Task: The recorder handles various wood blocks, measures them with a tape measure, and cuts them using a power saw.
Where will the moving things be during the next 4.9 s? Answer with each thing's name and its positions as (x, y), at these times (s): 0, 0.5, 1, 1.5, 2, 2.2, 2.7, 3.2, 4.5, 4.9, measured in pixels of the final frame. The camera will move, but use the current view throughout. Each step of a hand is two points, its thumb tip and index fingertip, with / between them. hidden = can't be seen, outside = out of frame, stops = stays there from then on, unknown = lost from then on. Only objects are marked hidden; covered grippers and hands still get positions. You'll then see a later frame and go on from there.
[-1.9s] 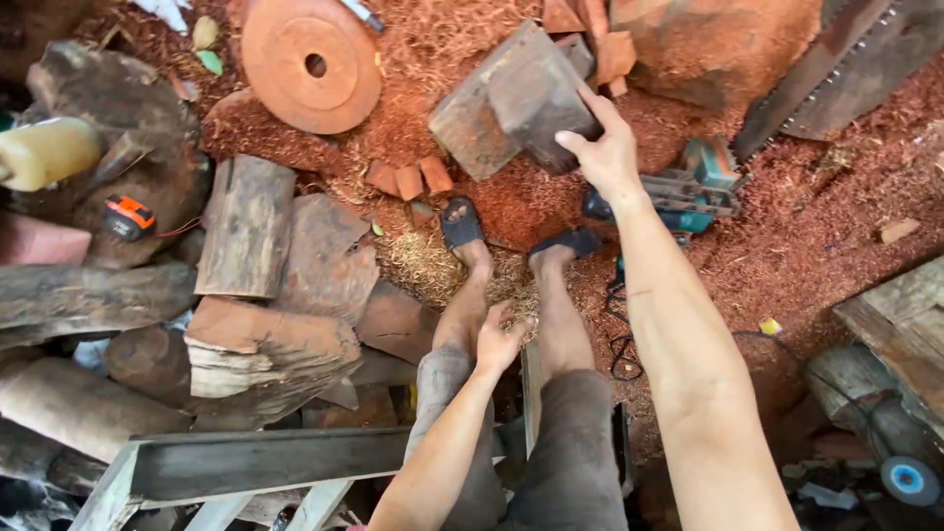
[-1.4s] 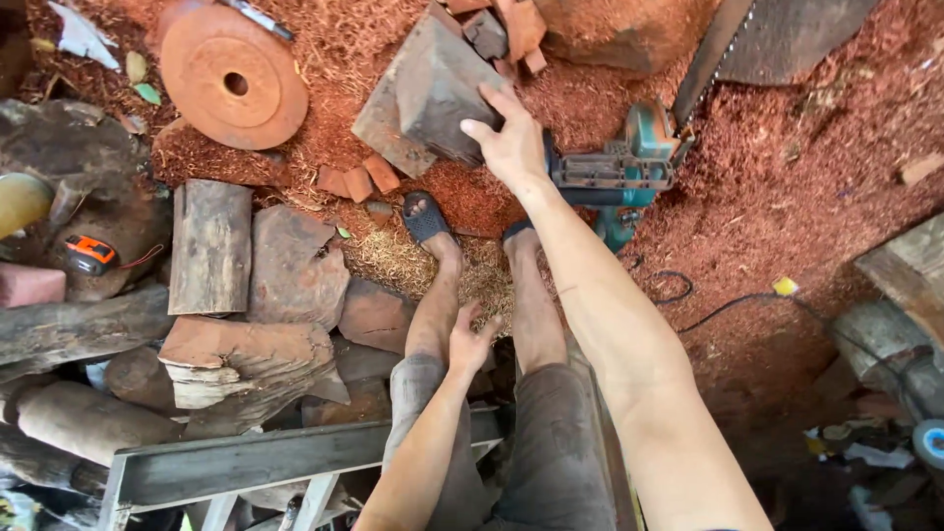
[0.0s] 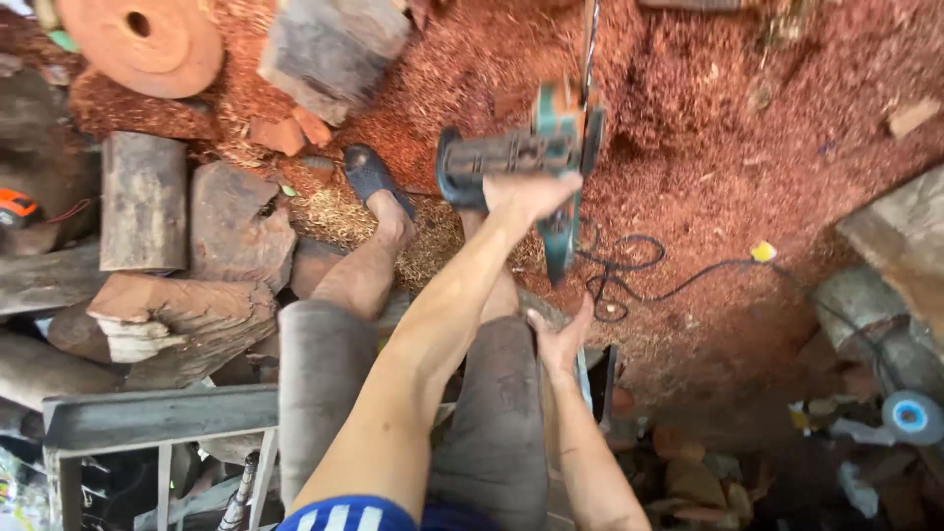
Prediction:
teal electric chainsaw: (558, 136) (478, 180) (460, 142) (450, 134) (453, 137) (453, 137) (455, 140) (453, 136) (456, 177) (460, 175)
left hand: (577, 181)/(544, 173) (483, 233)/(470, 237) (456, 181)/(445, 184) (447, 168)/(441, 173) (450, 168)/(449, 172) (451, 166)/(449, 168) (458, 162)/(452, 168) (459, 158)/(452, 165) (451, 197)/(437, 213) (455, 196)/(446, 215)
right hand: (537, 310)/(586, 294) (528, 290)/(561, 255) (527, 239)/(543, 216) (523, 228)/(535, 207) (528, 227)/(535, 205) (529, 226)/(535, 201) (532, 225)/(536, 200) (531, 228)/(537, 203) (541, 288)/(555, 257) (543, 284)/(554, 253)

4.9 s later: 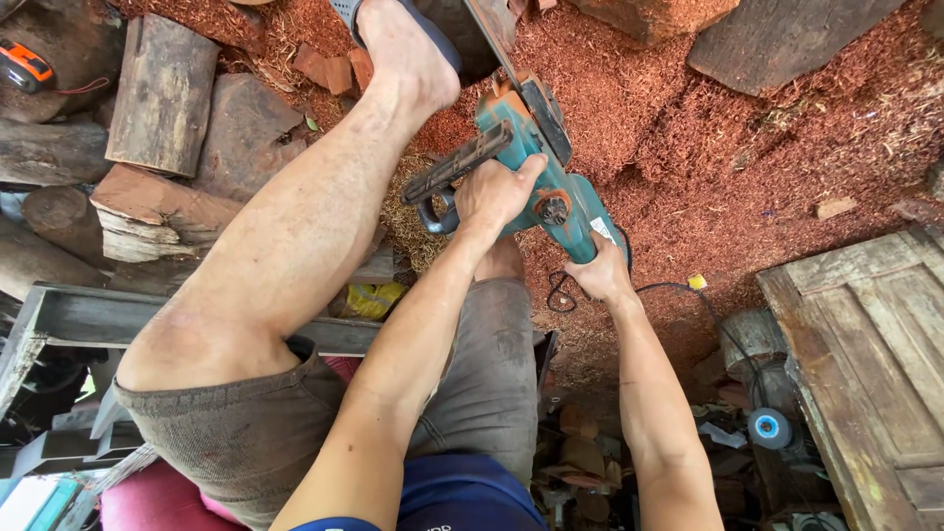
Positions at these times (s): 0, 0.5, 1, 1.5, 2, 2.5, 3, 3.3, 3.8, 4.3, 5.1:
teal electric chainsaw: (525, 145) (524, 141) (522, 139) (538, 159) (575, 281) (559, 316) (560, 316) (564, 318) (567, 325) (572, 320) (564, 301)
left hand: (542, 162)/(513, 176) (540, 158)/(514, 188) (542, 158)/(516, 184) (555, 186)/(525, 212) (584, 308)/(535, 292) (561, 332)/(525, 320) (562, 325)/(531, 340) (559, 324)/(528, 338) (564, 331)/(534, 354) (569, 329)/(539, 337) (564, 308)/(527, 337)
right hand: (570, 265)/(582, 241) (572, 268)/(584, 244) (570, 266)/(581, 239) (571, 294)/(594, 261) (580, 403)/(599, 375) (575, 435)/(594, 408) (579, 438)/(595, 416) (578, 445)/(594, 428) (585, 455)/(599, 433) (587, 454)/(600, 437) (584, 435)/(597, 412)

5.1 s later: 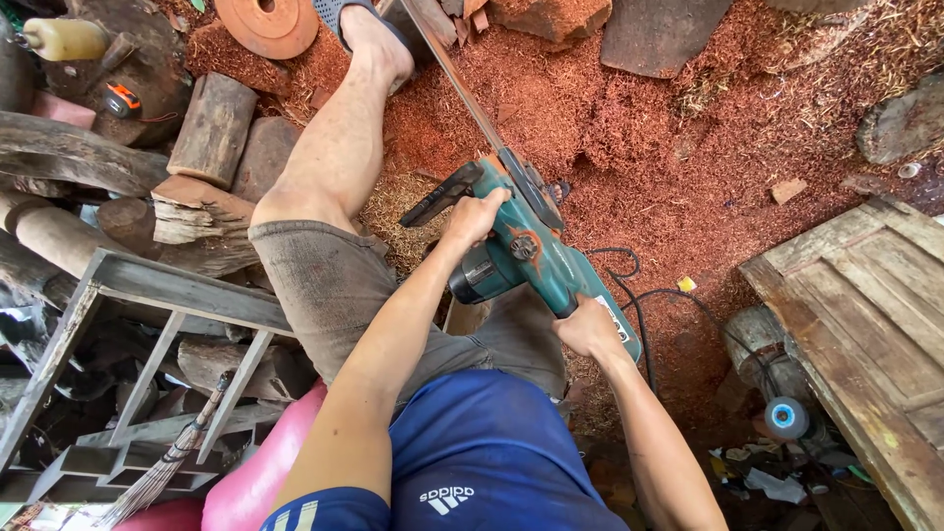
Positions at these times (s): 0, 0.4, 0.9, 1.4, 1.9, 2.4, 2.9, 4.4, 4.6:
teal electric chainsaw: (510, 195) (504, 178) (483, 105) (474, 80) (469, 80) stops
left hand: (506, 191)/(489, 233) (498, 173)/(484, 211) (481, 102)/(458, 135) (473, 70)/(456, 109) (476, 75)/(459, 114) (475, 80)/(457, 115) (475, 80)/(453, 103) (468, 73)/(447, 105) (467, 71)/(447, 104)
right hand: (558, 324)/(572, 313) (550, 306)/(564, 293) (534, 223)/(544, 210) (528, 177)/(532, 169) (526, 173)/(529, 164) stops

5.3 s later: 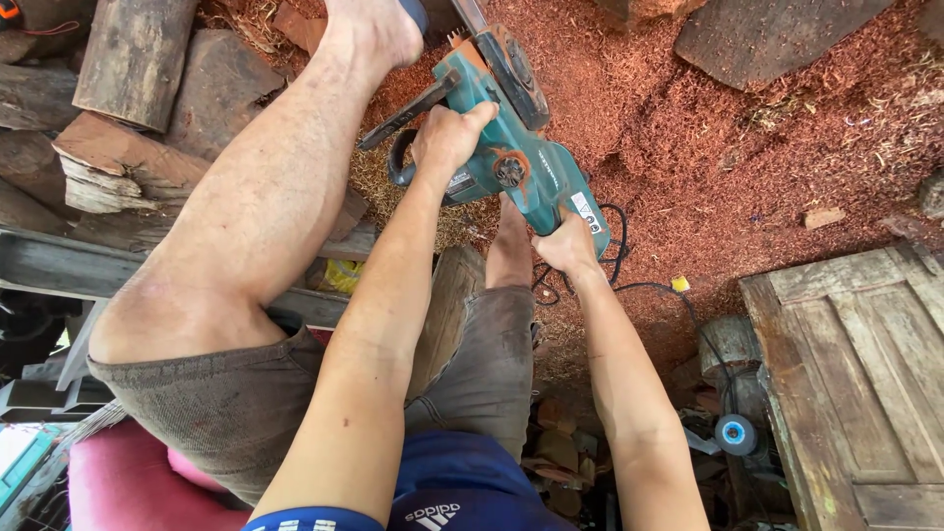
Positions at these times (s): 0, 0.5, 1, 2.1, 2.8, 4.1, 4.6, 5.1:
right hand: (539, 238)/(547, 216) (531, 219)/(547, 205) (532, 217)/(545, 202) (532, 224)/(544, 204) (534, 226)/(546, 207) (531, 234)/(546, 209) (533, 227)/(545, 202) (532, 213)/(540, 193)

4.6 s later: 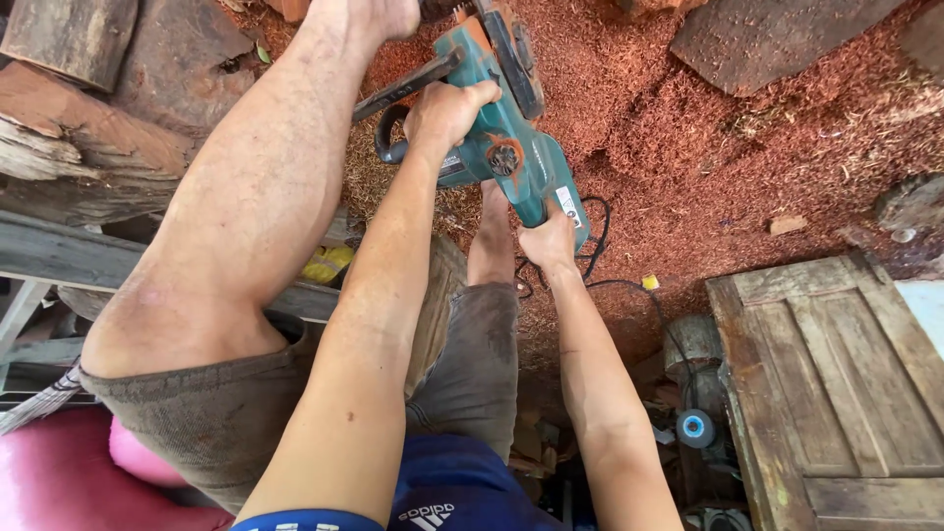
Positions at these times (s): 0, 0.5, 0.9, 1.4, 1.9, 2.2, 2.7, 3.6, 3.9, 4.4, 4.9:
left hand: (496, 92)/(476, 117) (504, 100)/(479, 114) (504, 100)/(477, 111) (503, 97)/(475, 113) (474, 143)/(451, 121) (458, 134)/(451, 128) (456, 135)/(448, 127) (453, 134)/(446, 127) (453, 131)/(446, 122) (455, 130)/(446, 116) (454, 127)/(445, 111)
right hand: (525, 225)/(538, 201) (523, 210)/(532, 191) (521, 205)/(532, 183) (525, 206)/(535, 187) (523, 219)/(532, 198) (522, 220)/(529, 203) (519, 228)/(531, 203) (516, 231)/(526, 209) (516, 235)/(529, 209) (515, 236)/(528, 215) (512, 235)/(528, 217)

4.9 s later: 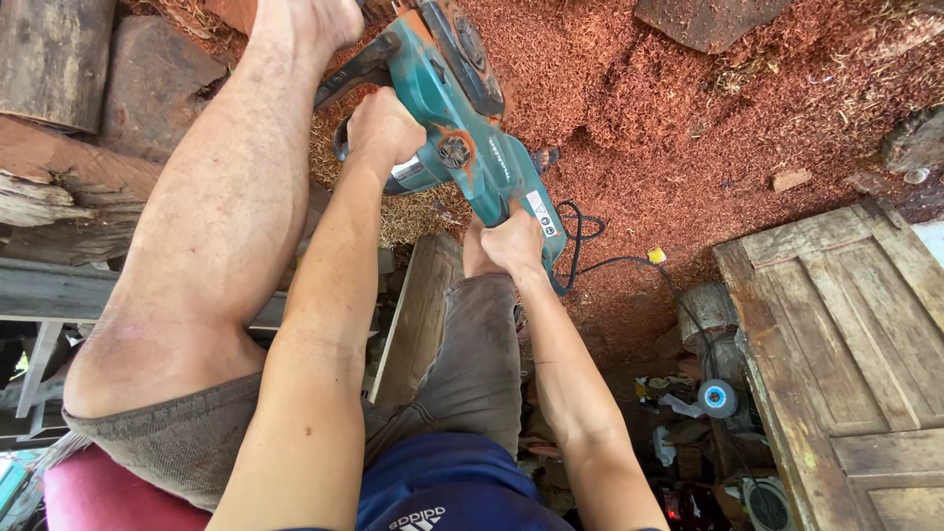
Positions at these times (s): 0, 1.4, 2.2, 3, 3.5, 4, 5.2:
teal electric chainsaw: (443, 74) (448, 59) (450, 60) (459, 58) (460, 57) (463, 59) (448, 53)
left hand: (410, 129)/(401, 114) (441, 118)/(424, 108) (470, 79)/(440, 89) (469, 73)/(450, 85) (468, 69)/(452, 87) (470, 70)/(454, 85) (464, 68)/(442, 72)
right hand: (489, 227)/(505, 205) (506, 185)/(511, 161) (507, 177)/(512, 155) (507, 196)/(518, 164) (506, 199)/(515, 169) (507, 204)/(515, 172) (497, 172)/(501, 144)

